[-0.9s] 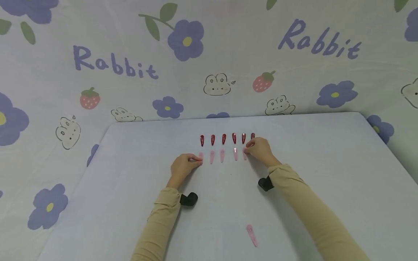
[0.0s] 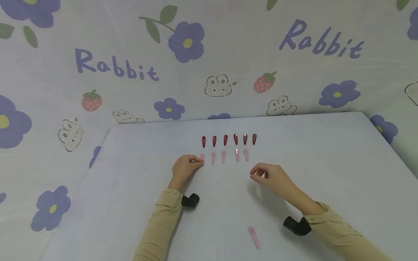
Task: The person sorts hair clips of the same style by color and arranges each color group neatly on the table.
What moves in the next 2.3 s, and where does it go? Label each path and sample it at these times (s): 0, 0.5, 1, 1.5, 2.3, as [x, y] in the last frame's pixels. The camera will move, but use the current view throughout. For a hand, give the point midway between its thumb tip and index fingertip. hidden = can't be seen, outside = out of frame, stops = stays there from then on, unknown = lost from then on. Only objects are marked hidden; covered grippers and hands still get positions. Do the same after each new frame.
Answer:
pink hair clip: [253, 236] [253, 236] [251, 234] [250, 234] [258, 222]
right hand: [250, 172] [251, 218] [251, 226] [251, 227] [258, 213]

